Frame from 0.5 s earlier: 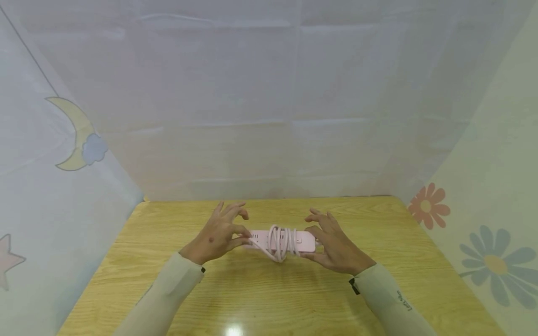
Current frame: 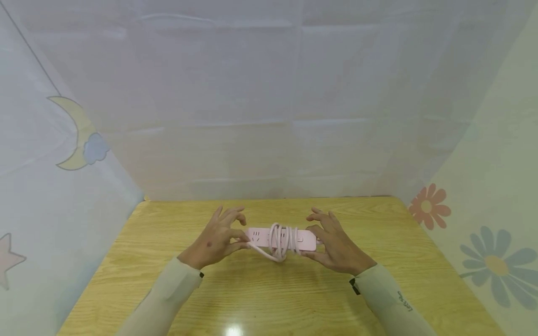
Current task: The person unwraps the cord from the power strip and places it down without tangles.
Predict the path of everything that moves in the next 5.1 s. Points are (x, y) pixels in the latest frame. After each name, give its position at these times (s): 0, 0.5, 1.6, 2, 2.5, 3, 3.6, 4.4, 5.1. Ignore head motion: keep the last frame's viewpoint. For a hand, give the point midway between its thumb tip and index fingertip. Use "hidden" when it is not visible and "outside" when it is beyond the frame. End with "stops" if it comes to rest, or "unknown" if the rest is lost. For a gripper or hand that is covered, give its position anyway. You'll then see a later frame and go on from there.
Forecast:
left hand: (253, 247) (250, 253) (248, 260) (248, 263) (247, 261) (246, 259) (245, 258) (246, 253) (246, 246)

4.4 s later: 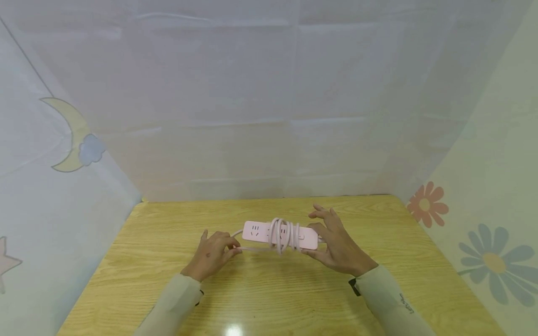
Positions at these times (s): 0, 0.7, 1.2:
left hand: (245, 253) (245, 246) (242, 238)

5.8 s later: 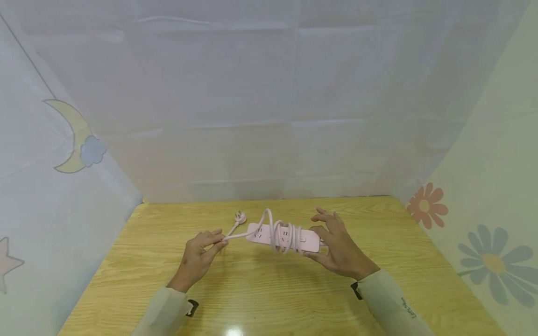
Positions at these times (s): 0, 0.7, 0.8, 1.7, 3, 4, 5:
left hand: (232, 245) (231, 247) (231, 248) (233, 256) (237, 263) (245, 235) (250, 242)

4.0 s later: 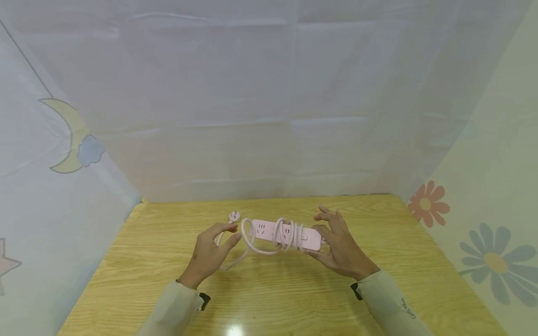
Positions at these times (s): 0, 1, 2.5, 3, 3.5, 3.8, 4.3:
left hand: (245, 234) (250, 241) (243, 255) (242, 255) (242, 257) (240, 257) (237, 254)

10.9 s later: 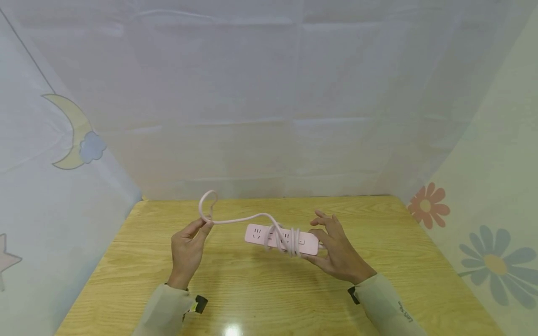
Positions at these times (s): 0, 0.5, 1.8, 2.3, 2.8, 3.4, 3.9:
left hand: (216, 222) (214, 222) (208, 225) (209, 226) (210, 229) (209, 233) (208, 234)

